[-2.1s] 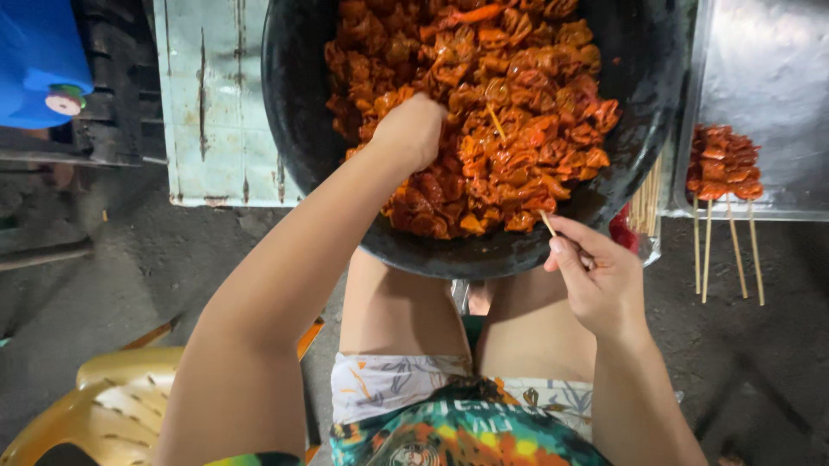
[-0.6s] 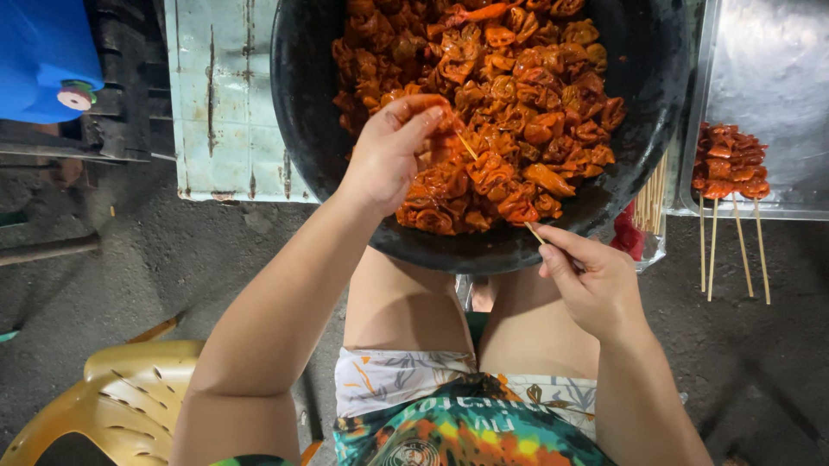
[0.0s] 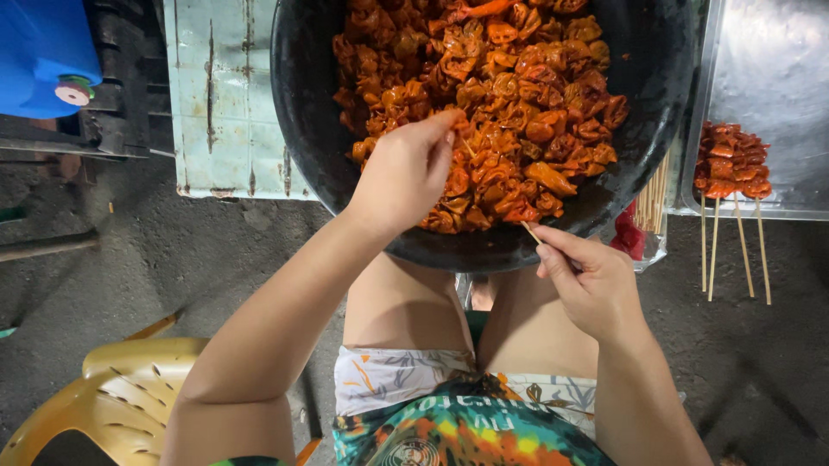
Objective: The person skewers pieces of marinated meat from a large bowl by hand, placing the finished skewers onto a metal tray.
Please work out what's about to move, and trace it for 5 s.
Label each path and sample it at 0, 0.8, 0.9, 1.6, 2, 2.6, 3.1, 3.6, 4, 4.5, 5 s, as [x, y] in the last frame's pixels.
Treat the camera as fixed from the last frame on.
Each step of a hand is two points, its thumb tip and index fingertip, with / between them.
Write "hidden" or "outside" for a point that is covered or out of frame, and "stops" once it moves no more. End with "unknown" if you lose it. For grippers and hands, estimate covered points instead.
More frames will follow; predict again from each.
bamboo meat skewer: [497, 189] [488, 179] [488, 181] [486, 183] [486, 183] [490, 185] [494, 185] [501, 182] [551, 159] [762, 190] [750, 190]
marinated meat piece: [457, 127] [460, 132] [459, 134] [457, 132] [459, 136] [464, 129] [466, 127] [471, 128] [527, 99] [758, 124] hidden
left hand: [445, 142]/[454, 114] [486, 167]/[491, 148] [485, 163]/[489, 147] [498, 190]/[500, 167] [489, 175]/[494, 155] [476, 145]/[480, 126] [460, 126]/[477, 112] [482, 152]/[477, 113] [430, 177]/[420, 137] [425, 164]/[420, 139] [426, 165]/[421, 140]
right hand: [543, 251]/[538, 229] [528, 244]/[522, 225] [526, 246]/[520, 225] [523, 248]/[522, 235] [524, 251]/[522, 233] [530, 254]/[526, 235] [532, 251]/[528, 232] [535, 251]/[532, 230] [568, 231]/[576, 207] [746, 233]/[759, 220] [701, 146]/[702, 138]

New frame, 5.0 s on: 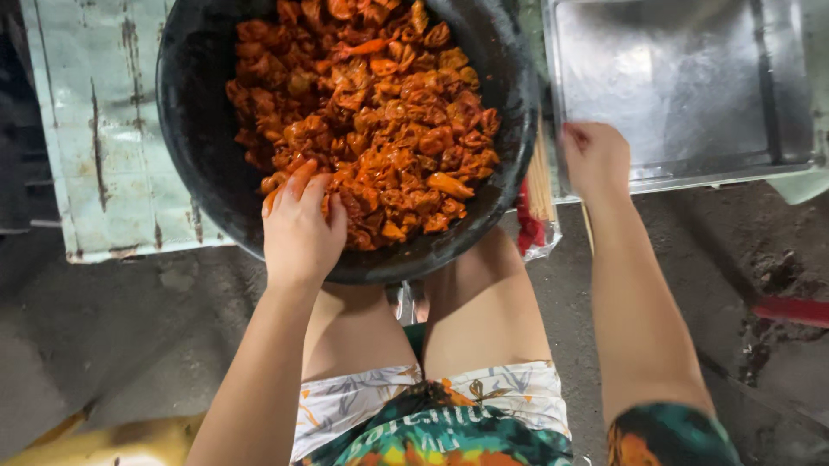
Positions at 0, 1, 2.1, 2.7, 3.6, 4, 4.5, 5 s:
bamboo meat skewer: hidden hidden [432, 215] [434, 227] [426, 219] [424, 221] [388, 217] [401, 185]
marinated meat piece: hidden [342, 178] [348, 159] [362, 176] [369, 171] [371, 168] [349, 183] [400, 185]
left hand: [337, 191]/[327, 169] [344, 186]/[341, 166] [334, 154]/[345, 135] [361, 171]/[371, 169] [368, 177]/[373, 153] [354, 162]/[358, 156] [349, 175]/[344, 167] [357, 160]/[354, 141]

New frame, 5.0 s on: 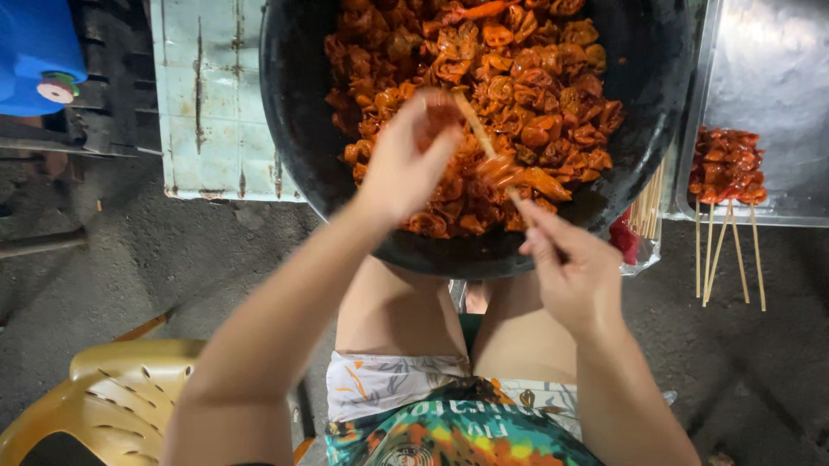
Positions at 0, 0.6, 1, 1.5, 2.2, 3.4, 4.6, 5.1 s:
bamboo meat skewer: [499, 172] [541, 168] [502, 202] [500, 212] [509, 214] [494, 198] [537, 169] [504, 199]
marinated meat piece: [497, 172] [543, 172] [502, 202] [499, 210] [503, 205] [495, 200] [544, 187] [509, 208]
marinated meat piece: hidden hidden [433, 120] [437, 131] [453, 152] [485, 181] [537, 168] [498, 188]
marinated meat piece: hidden hidden hidden hidden hidden hidden [448, 89] [440, 119]
left hand: [456, 137]/[457, 116] [435, 129]/[436, 121] [417, 116]/[418, 112] [432, 123]/[429, 113] [441, 153]/[434, 114] [457, 174]/[450, 127] [446, 90]/[441, 82] [442, 117]/[446, 97]
right hand: [530, 232]/[529, 203] [566, 234]/[567, 208] [538, 260]/[533, 233] [535, 265]/[529, 239] [536, 262]/[532, 235] [522, 259]/[516, 235] [560, 244]/[559, 220] [541, 260]/[537, 236]

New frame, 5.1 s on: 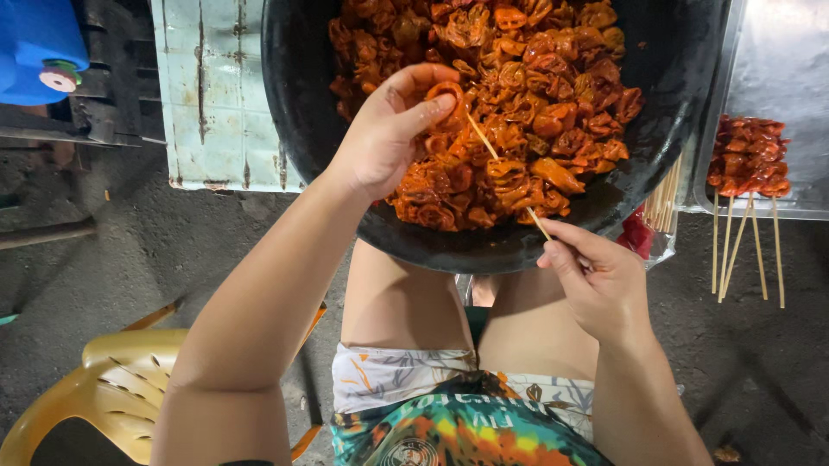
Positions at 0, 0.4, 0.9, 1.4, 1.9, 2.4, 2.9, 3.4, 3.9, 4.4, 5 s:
bamboo meat skewer: [513, 185] [515, 188] [515, 185] [511, 183] [510, 187] [507, 178] [480, 188] [562, 148] [534, 164] [513, 172] [514, 168]
marinated meat piece: [446, 101] [459, 119] [478, 122] [473, 118] [474, 123] [488, 147] [457, 155] [552, 115] [518, 134] [496, 143] hidden
marinated meat piece: hidden hidden hidden hidden hidden hidden hidden [464, 59] [463, 86] [469, 98] [489, 128]
left hand: [447, 99]/[451, 77] [458, 116]/[466, 105] [470, 120]/[478, 115] [443, 110]/[447, 96] [466, 126]/[465, 116] [463, 136]/[466, 96] [476, 177]/[479, 149] [466, 87]/[473, 64] [462, 88]/[469, 76] [458, 110]/[466, 86] [495, 146]/[484, 98]
right hand: [551, 248]/[546, 223] [551, 248]/[547, 224] [549, 247]/[547, 223] [547, 247]/[544, 223] [548, 248]/[544, 224] [543, 246]/[539, 222] [522, 246]/[515, 223] [582, 225]/[585, 202] [566, 234]/[564, 209] [552, 237]/[550, 212] [551, 239]/[546, 215]

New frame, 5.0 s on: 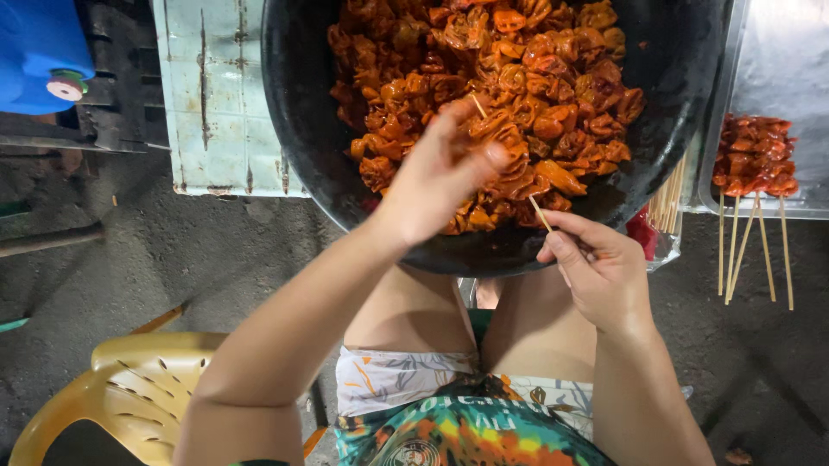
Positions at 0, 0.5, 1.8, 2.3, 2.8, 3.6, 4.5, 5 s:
bamboo meat skewer: [516, 168] [507, 176] [553, 148] [556, 148] [531, 162] [504, 180] stops
marinated meat piece: [490, 128] [479, 133] [540, 100] [543, 99] [512, 122] [481, 144] hidden hidden
marinated meat piece: hidden hidden hidden hidden [439, 99] [458, 109] [475, 109] [479, 121]
left hand: [496, 147]/[484, 99] [505, 163]/[502, 134] [457, 96]/[451, 90] [420, 118]/[438, 108] [440, 81]/[440, 72] [448, 92]/[453, 87] [460, 112]/[467, 95] [492, 141]/[496, 105]
right hand: [553, 239]/[548, 215] [543, 243]/[541, 219] [577, 229]/[572, 205] [577, 230]/[574, 206] [565, 239]/[560, 215] [549, 247]/[542, 224] stops

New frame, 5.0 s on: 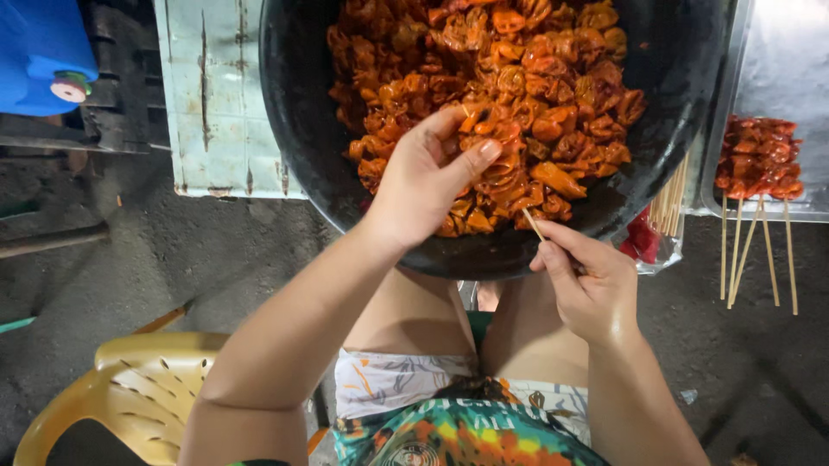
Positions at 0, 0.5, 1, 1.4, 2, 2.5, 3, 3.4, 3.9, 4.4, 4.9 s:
bamboo meat skewer: [506, 177] [507, 170] [509, 172] [533, 162] [666, 154] [739, 178] stops
bare bamboo skewer: hidden hidden hidden hidden hidden hidden hidden hidden hidden [749, 240] [619, 233]
marinated meat piece: [478, 120] [480, 116] [480, 114] [503, 93] [649, 74] [732, 127] [735, 133] hidden hidden hidden hidden
left hand: [491, 141]/[495, 105] [498, 154]/[497, 120] [513, 167]/[513, 138] [456, 196]/[457, 157] [457, 183]/[452, 153] [457, 187]/[452, 155] [461, 186]/[456, 154] [462, 187]/[457, 155] [451, 198]/[446, 169] [434, 134]/[436, 122] [447, 111]/[459, 92]
right hand: [544, 244]/[540, 221] [539, 241]/[538, 219] [539, 241]/[538, 218] [554, 228]/[565, 203] [652, 231]/[678, 206] [723, 215]/[744, 199] [789, 233]/[808, 221] [739, 121]/[746, 114] outside outside [593, 282]/[594, 269]

